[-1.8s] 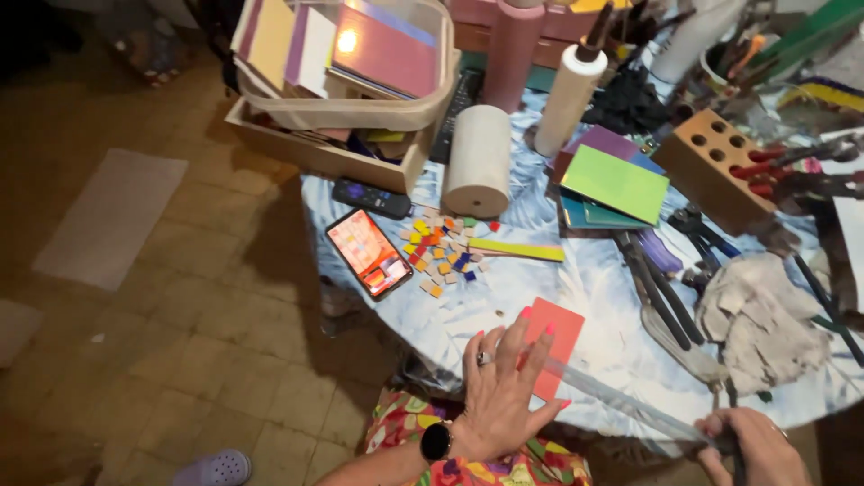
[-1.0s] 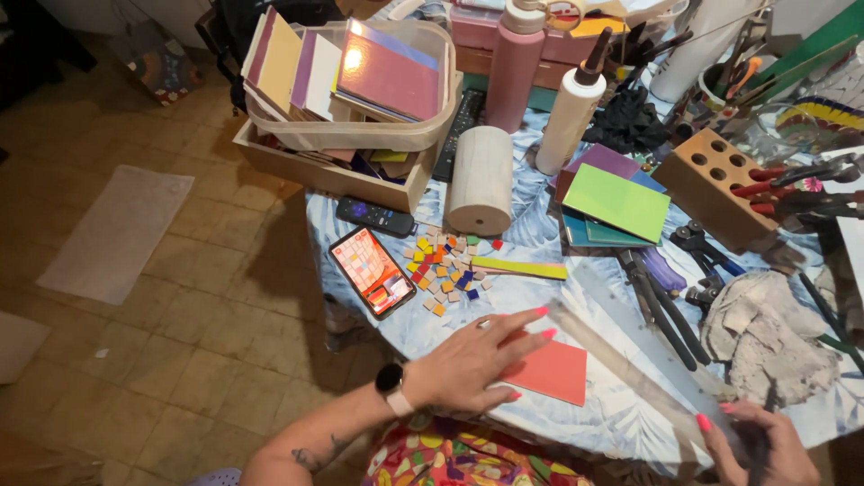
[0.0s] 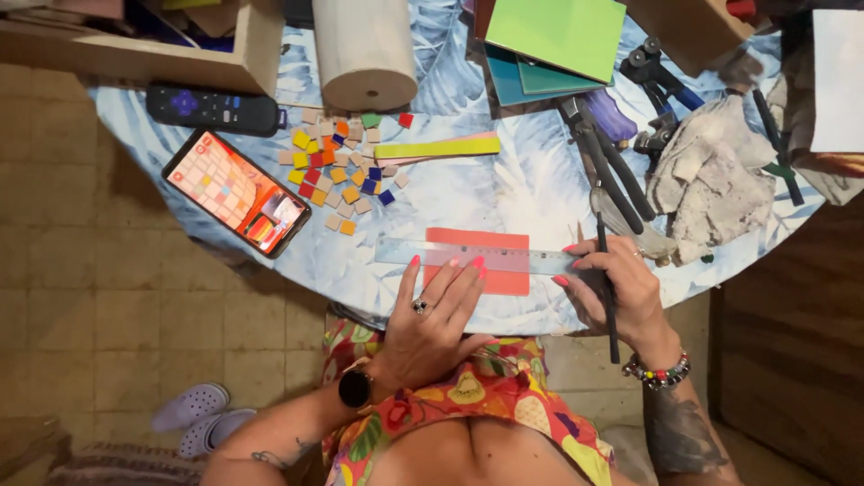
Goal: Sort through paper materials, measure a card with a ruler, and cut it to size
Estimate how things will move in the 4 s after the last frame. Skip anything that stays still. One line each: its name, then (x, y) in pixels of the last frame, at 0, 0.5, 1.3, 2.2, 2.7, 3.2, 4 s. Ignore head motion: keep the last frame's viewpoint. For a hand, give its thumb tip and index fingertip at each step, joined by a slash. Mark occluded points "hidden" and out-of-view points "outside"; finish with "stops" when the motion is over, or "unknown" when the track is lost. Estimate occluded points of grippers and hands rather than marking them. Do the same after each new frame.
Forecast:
thin black pen: (607, 289) (607, 284) (608, 284) (606, 286) (599, 279) (587, 260) (590, 274)
right hand: (561, 273)/(578, 270) (561, 265)/(575, 265) (562, 265)/(576, 266) (561, 267)/(575, 268) (547, 254)/(548, 238) (548, 239)/(543, 222) (549, 272)/(562, 254)

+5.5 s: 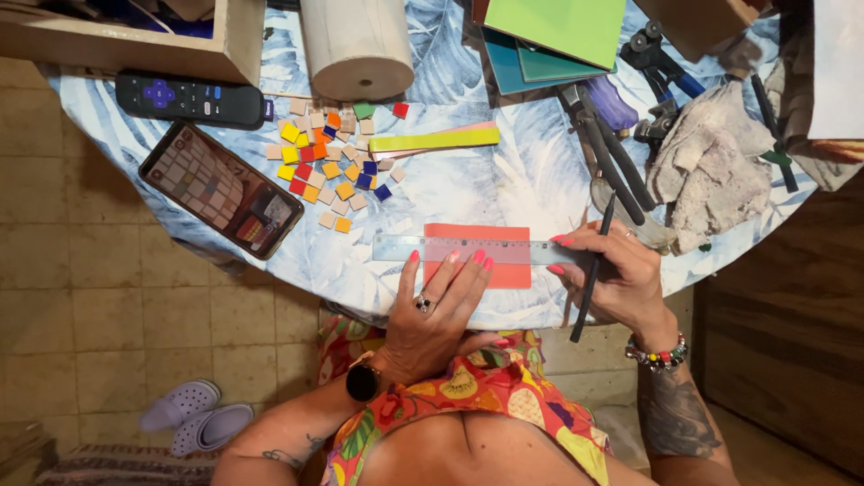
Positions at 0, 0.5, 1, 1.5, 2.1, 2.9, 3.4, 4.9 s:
coral red rectangular tile: (477, 257) (472, 257) (465, 258) (467, 259) (472, 258) (478, 262) (498, 275) (492, 276)
clear plastic ruler: (502, 251) (494, 253) (490, 252) (491, 252) (493, 255) (505, 256) (635, 266) (621, 250)
thin black pen: (594, 267) (556, 241) (504, 228) (501, 230) (572, 230) (594, 277) (684, 327) (550, 208)
translucent pistol-grip glass cutter: (630, 220) (630, 220) (630, 220) (630, 220) (630, 220) (630, 220) (630, 220) (666, 235)
left hand: (504, 330)/(490, 267) (502, 336)/(477, 276) (496, 335)/(472, 276) (498, 333)/(474, 278) (502, 333)/(479, 272) (513, 345)/(492, 278) (476, 308)/(474, 236) (492, 320)/(533, 221)
right hand: (554, 267)/(567, 246) (495, 238)/(492, 222) (434, 231)/(438, 235) (433, 232)/(442, 241) (504, 234)/(512, 241) (566, 276)/(566, 254) (660, 317)/(692, 301) (685, 269)/(693, 234)

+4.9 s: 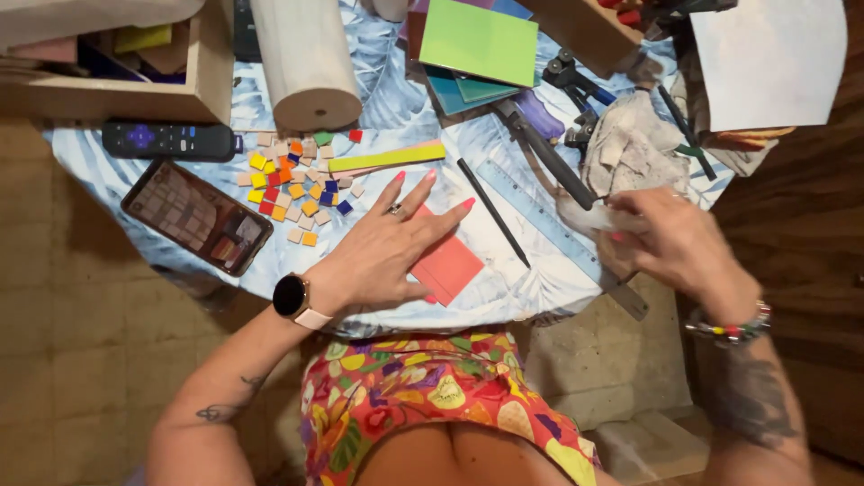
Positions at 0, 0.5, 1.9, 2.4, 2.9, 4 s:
coral red rectangular tile: (437, 259) (438, 243) (423, 240) stops
translucent pistol-grip glass cutter: (597, 217) (679, 227) (519, 276) (518, 278) (510, 277) (496, 278)
left hand: (443, 302)/(465, 206) (465, 287)/(435, 199) (418, 317)/(372, 238) (419, 314)/(372, 238) (418, 320)/(370, 239) (419, 322)/(369, 240)
right hand: (613, 242)/(612, 209) (658, 248)/(661, 211) (515, 284)/(507, 262) (512, 283)/(511, 268) (497, 288)/(520, 278) (490, 288)/(512, 280)

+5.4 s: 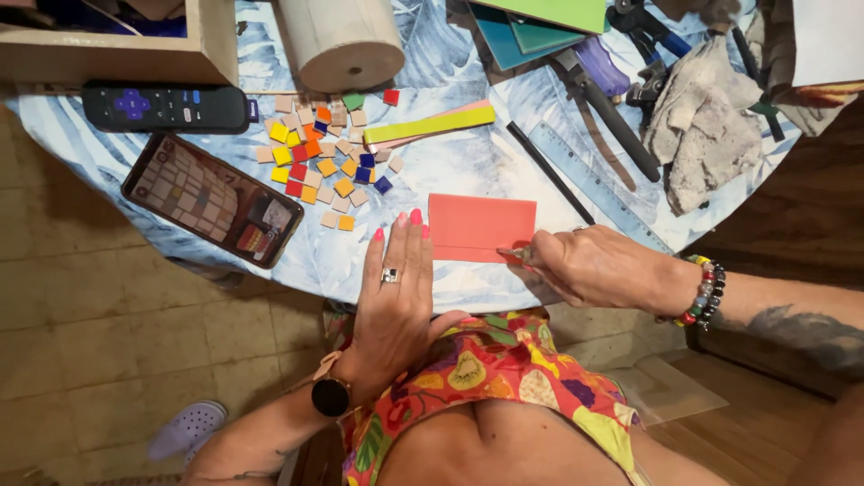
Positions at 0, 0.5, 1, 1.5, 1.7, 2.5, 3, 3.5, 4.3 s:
translucent pistol-grip glass cutter: (536, 254) (529, 254) (520, 254) (513, 252) (509, 252) (492, 251) (488, 247) (479, 247) (483, 241)
left hand: (481, 317)/(426, 232) (480, 318)/(425, 233) (479, 318)/(424, 233) (478, 314)/(425, 234) (477, 314)/(425, 237) (476, 311)/(428, 235) (465, 315)/(425, 239) stops
right hand: (538, 273)/(549, 259) (541, 273)/(545, 259) (533, 272)/(537, 258) (531, 272)/(531, 257) (530, 272)/(526, 258) (512, 276)/(507, 253) (509, 273)/(506, 251) (500, 272)/(497, 249) (487, 258)/(493, 234)

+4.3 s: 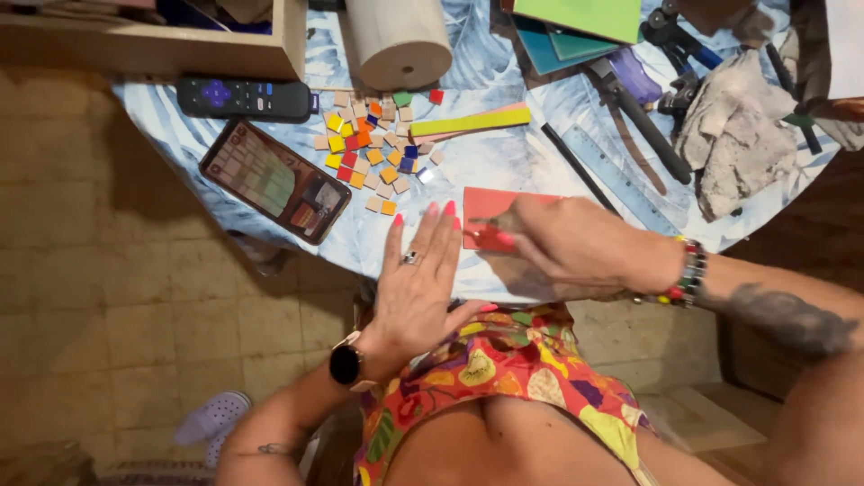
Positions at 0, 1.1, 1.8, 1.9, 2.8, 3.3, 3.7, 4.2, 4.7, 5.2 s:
coral red rectangular tile: (512, 223) (532, 223) (600, 239) (616, 240) (533, 213) (437, 176) (455, 166) (463, 134) (468, 133) (492, 134)
translucent pistol-grip glass cutter: (510, 229) (632, 249) (649, 199) (649, 199) (649, 199) (649, 199) (649, 199) hidden hidden hidden
black-handled pliers: (640, 121) (640, 121) (623, 111) (618, 103) (631, 211) (565, 198) (629, 170) (581, 173) (571, 173) (559, 177)
left hand: (489, 301)/(459, 226) (494, 250)/(490, 181) (603, 269)/(596, 180) (628, 276)/(611, 181) (504, 202)/(508, 152) (326, 166)/(384, 128) (332, 141)/(396, 105) (325, 107)/(400, 68) (335, 120)/(401, 73) (376, 118)/(434, 83)
right hand: (513, 248)/(519, 228) (614, 255)/(629, 237) (631, 135)/(670, 122) (627, 125)/(654, 121) (665, 244)/(657, 236) (595, 230)/(578, 235) (648, 207)/(642, 212) (625, 205)/(591, 208) (618, 202)/(596, 201) (606, 206)/(596, 211)

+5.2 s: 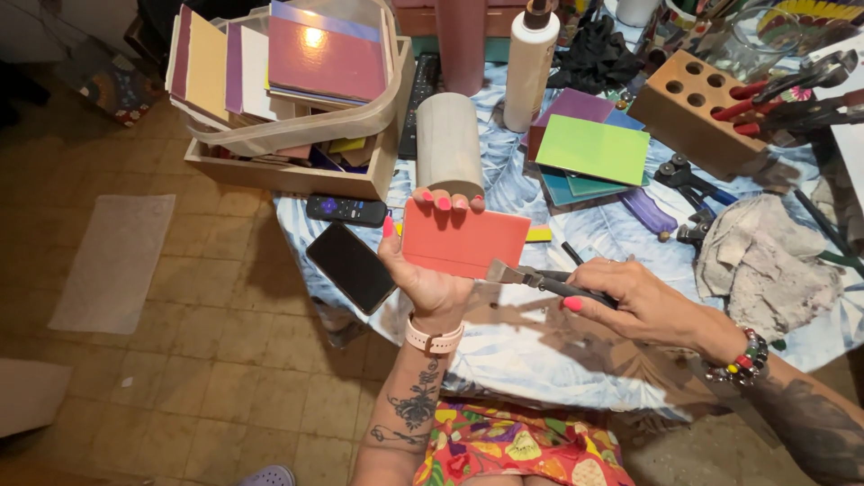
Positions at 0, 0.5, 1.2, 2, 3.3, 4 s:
coral red rectangular tile: (464, 239) (461, 243) (456, 248) (465, 247) (453, 260) (454, 258)
left hand: (391, 224)/(427, 207) (388, 232)/(424, 210) (384, 228)/(419, 212) (394, 231)/(433, 200) (364, 238)/(410, 214) (362, 241)/(419, 216)
right hand: (571, 303)/(574, 310) (568, 305)/(579, 310) (565, 308)/(591, 314) (574, 323)/(567, 292) (564, 308)/(594, 315) (565, 313)/(581, 320)

